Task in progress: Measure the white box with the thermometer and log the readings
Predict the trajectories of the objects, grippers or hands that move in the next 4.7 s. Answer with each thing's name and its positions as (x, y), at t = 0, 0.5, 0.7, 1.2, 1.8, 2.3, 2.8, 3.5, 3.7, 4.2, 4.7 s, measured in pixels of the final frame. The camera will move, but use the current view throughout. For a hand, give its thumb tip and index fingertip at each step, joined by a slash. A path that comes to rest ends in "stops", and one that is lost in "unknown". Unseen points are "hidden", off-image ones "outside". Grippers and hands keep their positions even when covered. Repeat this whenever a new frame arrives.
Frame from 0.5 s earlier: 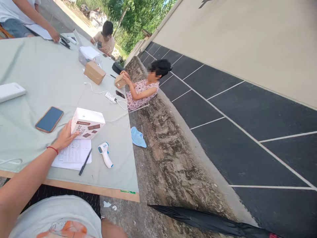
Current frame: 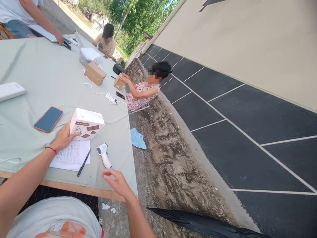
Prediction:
white Super Meal box: (87, 124) (88, 124) (88, 124) (88, 124) (87, 124) (87, 125) (88, 123) (88, 121) (87, 114) (92, 116) (95, 119)
white and blue infrared thermometer: (104, 155) (103, 152) (102, 150) (101, 145) (94, 133) (97, 138) (106, 145) (107, 152) stops
black pen: (84, 163) (84, 163) (84, 163) (84, 163) (84, 163) (84, 163) (84, 163) (84, 167) (100, 154) (102, 137) (98, 135)
right hand: (103, 177)/(102, 175) (101, 158)/(104, 155) (100, 154)/(101, 153) (96, 148)/(94, 145) (91, 136)/(91, 134) (94, 138)/(93, 137) (103, 148)/(106, 146) (89, 163)/(87, 165) (97, 157)/(96, 159) (93, 135)/(95, 136) (89, 136)/(90, 138)

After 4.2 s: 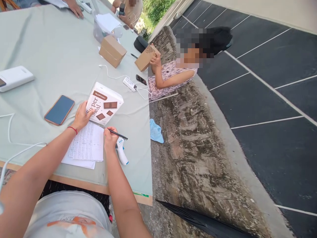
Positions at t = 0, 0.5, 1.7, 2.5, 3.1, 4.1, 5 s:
black pen: (117, 134) (111, 130) (109, 129) (109, 129) (109, 128) (110, 129) (106, 136)
left hand: (94, 110)/(90, 103) (94, 128)/(87, 103) (92, 126)/(87, 102) (92, 126)/(87, 103) (92, 126)/(87, 103) (92, 126)/(87, 103) (89, 122)/(88, 105)
right hand: (105, 127)/(107, 129) (100, 128)/(101, 129) (99, 128)/(99, 130) (100, 129)/(100, 131) (100, 129)/(100, 131) (101, 129)/(101, 131) (105, 137)/(104, 136)

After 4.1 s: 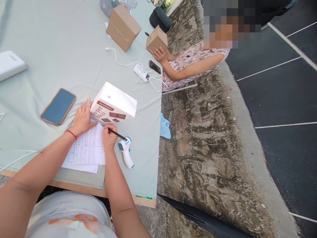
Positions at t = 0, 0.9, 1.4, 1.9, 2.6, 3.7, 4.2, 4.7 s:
white Super Meal box: (113, 104) (113, 104) (114, 101) (115, 98) (110, 97) (110, 98) (110, 98) (111, 95)
white and blue infrared thermometer: (126, 151) (126, 151) (126, 151) (126, 151) (126, 143) (109, 122) (115, 126) (129, 136)
black pen: (116, 134) (110, 146) (106, 148) (113, 144) (110, 145) stops
right hand: (105, 127)/(105, 128) (109, 136)/(108, 135) (96, 140)/(98, 135) (107, 142)/(106, 132) (121, 149)/(124, 145) (104, 120)/(102, 123) (106, 126)/(107, 126) (124, 138)/(128, 138)

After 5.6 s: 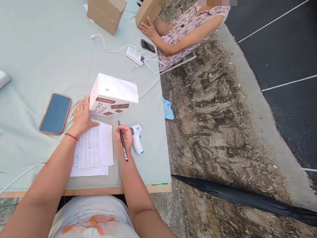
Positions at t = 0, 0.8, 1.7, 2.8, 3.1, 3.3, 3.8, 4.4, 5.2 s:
white Super Meal box: (113, 95) (113, 95) (113, 95) (113, 95) (113, 95) (113, 95) (115, 93) (108, 91) (108, 91)
white and blue infrared thermometer: (137, 138) (137, 138) (137, 138) (137, 138) (137, 138) (137, 138) (137, 138) (125, 127) (111, 119)
black pen: hidden (117, 132) (117, 132) (117, 132) (118, 133) (118, 133) (108, 140) (106, 145) (106, 145)
left hand: (96, 125)/(87, 92) (99, 124)/(89, 94) (98, 124)/(89, 94) (99, 124)/(89, 94) (98, 124)/(89, 94) (98, 119)/(89, 93) (99, 112)/(89, 92) (92, 102)/(85, 94) (94, 105)/(89, 95)

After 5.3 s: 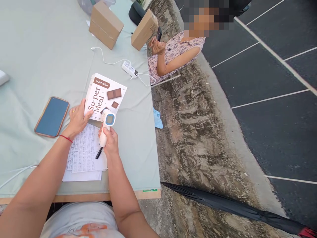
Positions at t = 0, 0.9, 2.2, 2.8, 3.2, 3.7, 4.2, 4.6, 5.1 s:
white Super Meal box: (105, 98) (108, 98) (112, 101) stops
white and blue infrared thermometer: (107, 125) (127, 133) (127, 139) stops
black pen: (101, 150) (101, 150) (113, 138) stops
left hand: (93, 110)/(88, 100) (93, 114)/(87, 96) (95, 129)/(88, 100) stops
right hand: (102, 126)/(102, 128) (120, 137)/(129, 134) (101, 133)/(100, 134) stops

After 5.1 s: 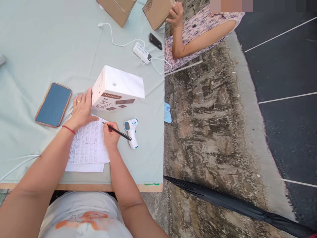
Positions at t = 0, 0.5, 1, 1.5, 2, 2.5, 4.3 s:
white Super Meal box: (117, 89) (117, 89) (116, 89) (112, 84) (106, 80) (110, 81) (108, 82)
white and blue infrared thermometer: (131, 132) (131, 132) (131, 132) (131, 127) (120, 112) (116, 111) (119, 115)
black pen: (118, 132) (121, 133) (110, 135) (107, 135) stops
left hand: (97, 119)/(92, 87) (97, 120)/(91, 88) (94, 111)/(89, 84) (96, 100)/(84, 83) (91, 95)/(87, 87) (93, 99)/(91, 87) (92, 98)/(90, 87)
right hand: (105, 124)/(105, 125) (108, 123)/(107, 124) (114, 130)/(109, 122) (125, 130)/(132, 125) (113, 118)/(110, 119) (110, 116)/(105, 113) (111, 116)/(108, 122)

